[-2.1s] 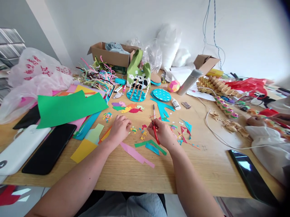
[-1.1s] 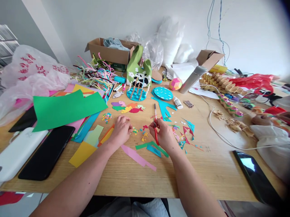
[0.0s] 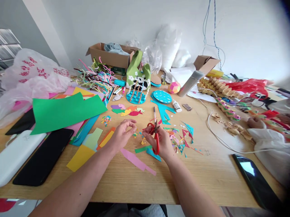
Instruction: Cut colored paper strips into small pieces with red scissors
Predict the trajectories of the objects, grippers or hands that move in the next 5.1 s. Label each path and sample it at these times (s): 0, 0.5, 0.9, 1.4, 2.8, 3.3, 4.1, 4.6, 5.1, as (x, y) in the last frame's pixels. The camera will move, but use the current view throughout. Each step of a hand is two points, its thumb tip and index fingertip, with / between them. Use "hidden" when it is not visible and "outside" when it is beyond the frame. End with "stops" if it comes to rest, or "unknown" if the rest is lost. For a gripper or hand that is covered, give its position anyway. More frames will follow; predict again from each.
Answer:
red scissors: (155, 136) (152, 138) (151, 138) (151, 139) (146, 144) stops
tiny paper scrap: (135, 127) (140, 131) (142, 134) (142, 134) (139, 131) stops
left hand: (136, 128)/(136, 130) (141, 131)/(141, 134) (141, 133)/(141, 135) (142, 134)/(142, 134) (140, 130)/(138, 131) stops
right hand: (145, 135)/(147, 134) (143, 135)/(145, 136) (143, 137)/(146, 137) (144, 138)/(145, 137) (135, 140)/(140, 146) (133, 140)/(139, 147) (134, 140)/(139, 148) stops

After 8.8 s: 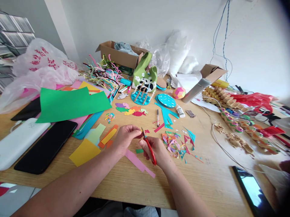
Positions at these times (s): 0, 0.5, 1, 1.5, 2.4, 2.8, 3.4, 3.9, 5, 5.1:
red scissors: (149, 146) (149, 146) (149, 146) (149, 147) (153, 142) (156, 140) (157, 140) (151, 147) stops
tiny paper scrap: (142, 131) (142, 131) (142, 131) (142, 132) (142, 135) (145, 137) (145, 135) (144, 131) (142, 132) (142, 132)
left hand: (143, 132)/(141, 133) (143, 132)/(141, 133) (143, 132)/(141, 133) (143, 131)/(142, 133) (144, 133)/(144, 134) (144, 139)/(144, 140) (146, 137)/(146, 138) (144, 132)/(143, 132) stops
right hand: (137, 142)/(144, 151) (136, 142)/(145, 150) (136, 142)/(144, 150) (136, 142)/(145, 150) (141, 138)/(149, 144) (146, 138)/(150, 139) (146, 136)/(150, 137) (138, 141)/(144, 148) (137, 144)/(145, 151) (137, 143)/(146, 151)

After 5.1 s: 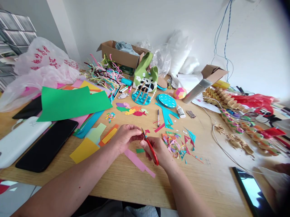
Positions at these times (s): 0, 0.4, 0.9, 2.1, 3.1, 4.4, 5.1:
red scissors: (150, 147) (150, 146) (150, 147) (159, 138) (154, 145) (164, 138) (149, 145)
left hand: (144, 132)/(142, 133) (143, 132)/(142, 133) (144, 132)/(142, 133) (135, 130)/(136, 132) (135, 130)/(139, 129) (143, 130)/(138, 132) (142, 127)/(140, 128)
right hand: (137, 143)/(146, 151) (137, 143)/(146, 151) (137, 143)/(146, 150) (147, 136)/(154, 141) (152, 143)/(152, 144) (152, 135)/(158, 133) (138, 142)/(145, 149)

